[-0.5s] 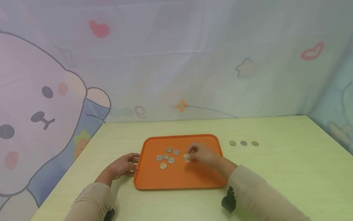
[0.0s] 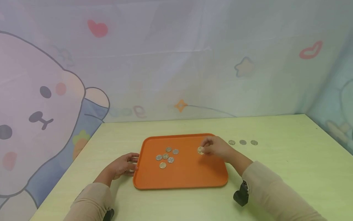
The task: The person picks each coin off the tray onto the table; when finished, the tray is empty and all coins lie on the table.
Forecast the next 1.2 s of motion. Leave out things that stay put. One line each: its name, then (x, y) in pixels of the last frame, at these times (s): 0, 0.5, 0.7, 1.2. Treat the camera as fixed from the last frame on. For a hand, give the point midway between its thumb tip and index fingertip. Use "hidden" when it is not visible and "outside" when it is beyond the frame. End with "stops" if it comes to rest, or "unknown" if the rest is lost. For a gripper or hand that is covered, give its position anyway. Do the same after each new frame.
gold coin: (201, 150) (218, 143) (226, 141) (242, 137)
right hand: (199, 147) (215, 140) (222, 137) (237, 135)

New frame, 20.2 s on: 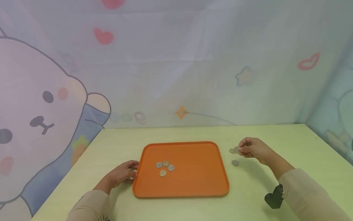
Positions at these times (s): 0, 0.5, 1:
dull brass coin: (238, 150) (248, 157) (249, 161)
right hand: (233, 146) (243, 153) (244, 157)

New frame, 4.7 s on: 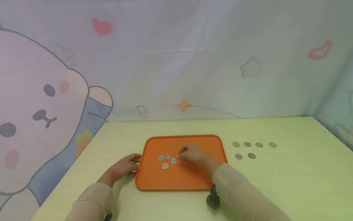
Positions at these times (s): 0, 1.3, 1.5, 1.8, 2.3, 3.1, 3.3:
silver coin: (173, 161) (174, 161) (174, 161) (174, 161) (177, 157) (191, 152) (196, 152)
right hand: (177, 153) (173, 158) (174, 157) (174, 155) (176, 151) (189, 148) (194, 147)

